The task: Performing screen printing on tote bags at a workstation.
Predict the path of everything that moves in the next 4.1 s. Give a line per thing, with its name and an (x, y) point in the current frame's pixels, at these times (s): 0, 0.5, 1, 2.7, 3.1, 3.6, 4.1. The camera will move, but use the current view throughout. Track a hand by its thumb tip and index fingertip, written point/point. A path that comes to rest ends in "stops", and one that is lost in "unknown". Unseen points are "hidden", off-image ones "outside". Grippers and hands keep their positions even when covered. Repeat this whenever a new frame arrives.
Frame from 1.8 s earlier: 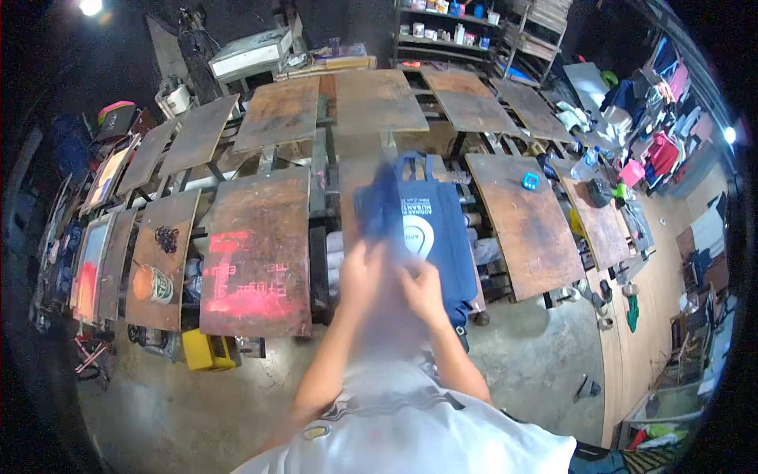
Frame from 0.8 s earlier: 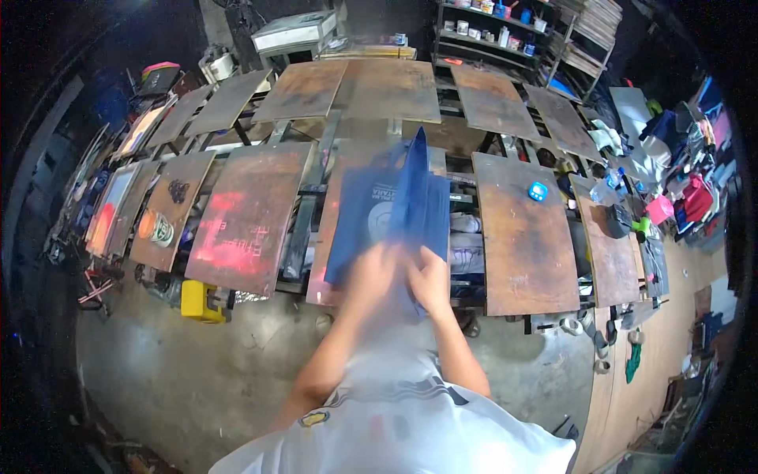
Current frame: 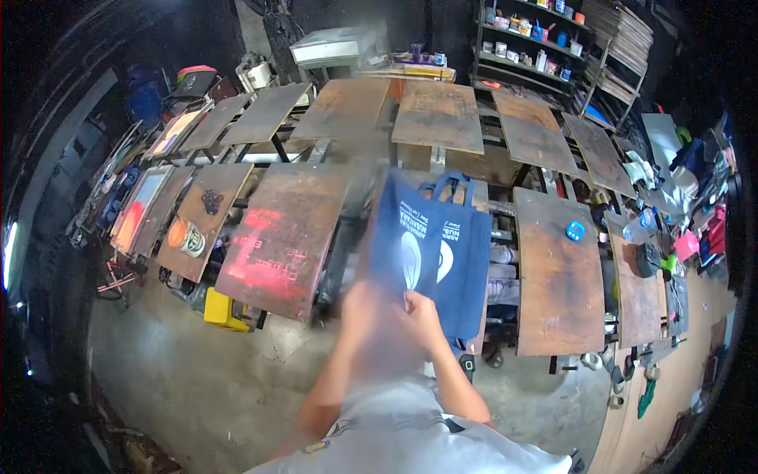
navy tote bag with white logo: (400, 243) (352, 227) (327, 224) (342, 225) (399, 248) (429, 266) (442, 298)
left hand: (377, 288)/(377, 290) (344, 260)/(339, 268) (307, 251)/(310, 251) (349, 267)/(330, 265) (391, 271)/(390, 268) (440, 306)/(430, 303) (454, 282)/(443, 246)
right hand: (387, 306)/(410, 314) (354, 265)/(360, 271) (296, 274)/(312, 277) (364, 256)/(366, 255) (401, 281)/(407, 283) (449, 266)/(452, 259) (441, 286)/(446, 288)

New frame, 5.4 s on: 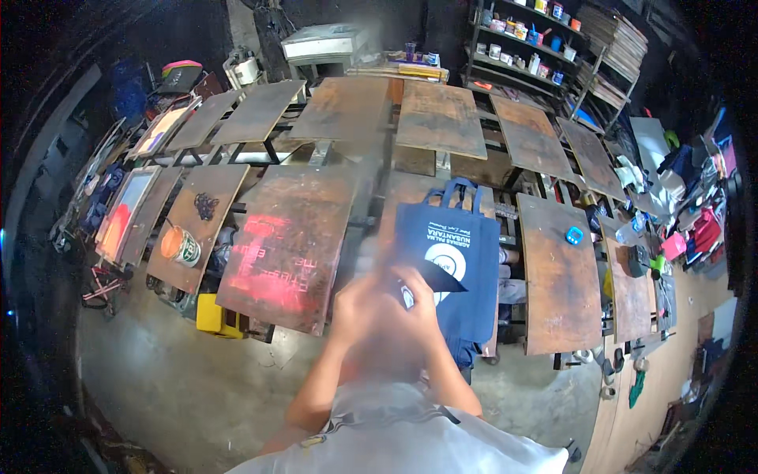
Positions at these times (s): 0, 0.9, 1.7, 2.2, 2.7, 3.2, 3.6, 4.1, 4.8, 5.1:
navy tote bag with white logo: (403, 282) (324, 248) (364, 246) (427, 239) (496, 255) (452, 249) (457, 284) (461, 270) (475, 286) (483, 279)
left hand: (378, 297)/(376, 282) (313, 261)/(313, 258) (376, 267)/(372, 268) (430, 268)/(422, 270) (480, 275)/(476, 275) (395, 257)/(401, 254) (419, 268)/(409, 255) (452, 244)/(450, 246) (478, 291)/(466, 288) (477, 297)/(465, 295)
right hand: (381, 298)/(390, 271) (323, 271)/(331, 256) (385, 275)/(396, 281) (431, 296)/(435, 292) (494, 289)/(491, 284) (506, 270)/(504, 262) (501, 266)/(495, 264) (460, 305)/(468, 301) (485, 274)/(492, 261) (503, 264)/(507, 260)

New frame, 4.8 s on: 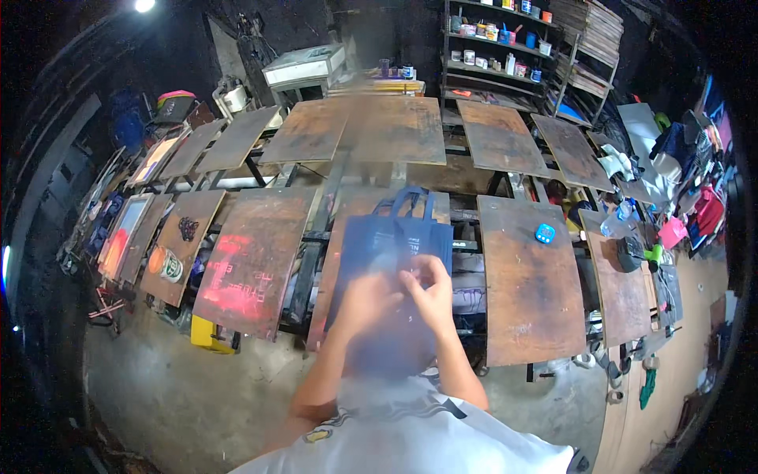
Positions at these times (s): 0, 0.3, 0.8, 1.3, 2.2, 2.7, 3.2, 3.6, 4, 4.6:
navy tote bag with white logo: (393, 290) (402, 283) (390, 282) (391, 285) (385, 284) (381, 286) (381, 272) stops
left hand: (399, 296)/(385, 293) (398, 302)/(384, 300) (383, 275)/(387, 262) (389, 286)/(389, 281) (383, 277)/(383, 270) (382, 277)/(382, 273) (380, 268)/(378, 258) (387, 274)/(381, 261) (380, 272)/(373, 266) (375, 265)/(371, 259)
right hand: (402, 277)/(411, 264) (423, 267)/(427, 262) (400, 279)/(400, 272) (408, 290)/(404, 288) (396, 281)/(397, 276) (394, 282)/(393, 284) (395, 277)/(400, 271) (404, 275)/(408, 268) (394, 277)/(397, 272) (390, 278)/(392, 272)

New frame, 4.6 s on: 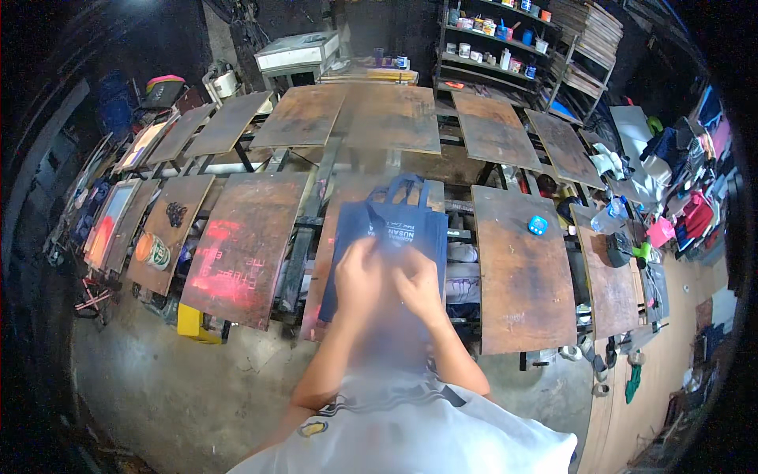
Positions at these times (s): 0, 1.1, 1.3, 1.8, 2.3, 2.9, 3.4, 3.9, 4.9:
navy tote bag with white logo: (386, 255) (390, 287) (383, 273) (385, 258) (384, 257) (387, 230) (373, 243) (347, 238) (308, 218)
left hand: (376, 250)/(372, 244) (385, 265)/(394, 257) (375, 250)/(377, 247) (384, 256)/(379, 268) (376, 254)/(388, 256) (390, 231)/(383, 227) (363, 249)/(374, 258) (338, 239)/(345, 246) (289, 237)/(301, 247)
right hand: (391, 263)/(393, 257) (402, 267)/(394, 254) (392, 263)/(394, 263) (397, 257)/(392, 263) (397, 256)/(388, 264) (399, 233)/(400, 241) (384, 248)/(380, 263) (351, 259)/(352, 263) (306, 253)/(308, 256)

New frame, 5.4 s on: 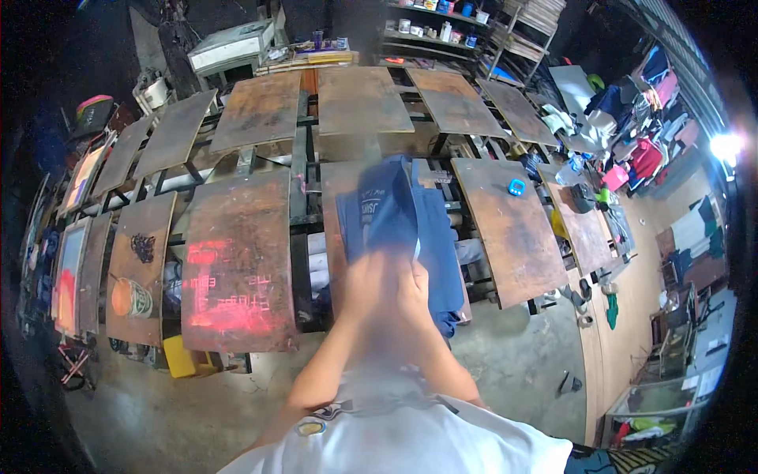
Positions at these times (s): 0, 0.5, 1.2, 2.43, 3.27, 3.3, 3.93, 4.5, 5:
navy tote bag with white logo: (388, 216) (418, 220) (434, 227) (363, 233) (272, 237) (269, 239) (255, 261) (321, 277) (395, 290)
left hand: (377, 256)/(385, 263) (412, 239)/(410, 244) (421, 268)/(420, 267) (355, 277)/(359, 273) (280, 278)/(289, 275) (277, 278)/(287, 275) (265, 284)/(276, 279) (333, 298)/(344, 299) (395, 323)/(399, 316)
right hand: (402, 256)/(385, 260) (430, 265)/(425, 259) (455, 265)/(439, 262) (399, 268)/(383, 274) (304, 276)/(298, 283) (302, 276)/(295, 282) (289, 297)/(286, 291) (356, 291)/(345, 307) (419, 317)/(409, 326)

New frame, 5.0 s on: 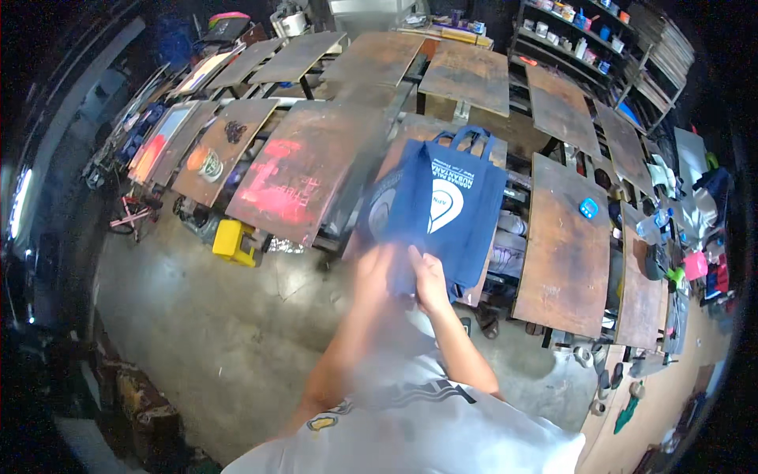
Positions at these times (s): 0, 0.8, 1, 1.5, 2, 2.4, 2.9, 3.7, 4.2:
navy tote bag with white logo: (400, 213) (350, 227) (320, 232) (286, 255) (263, 283) (264, 264) (256, 204) (299, 176) (283, 173)
left hand: (385, 243)/(396, 243) (351, 289)/(349, 282) (329, 276)/(327, 266) (289, 309)/(283, 295) (238, 301)/(236, 282) (238, 292)/(239, 275) (215, 232)/(214, 222) (240, 205)/(245, 204) (251, 185)/(261, 193)
right hand: (409, 250)/(398, 256) (360, 289)/(359, 277) (338, 315)/(338, 300) (282, 306)/(297, 290) (285, 295)/(291, 276) (295, 239)/(294, 231) (303, 176)/(303, 170) (319, 205)/(321, 203) (271, 185)/(272, 183)

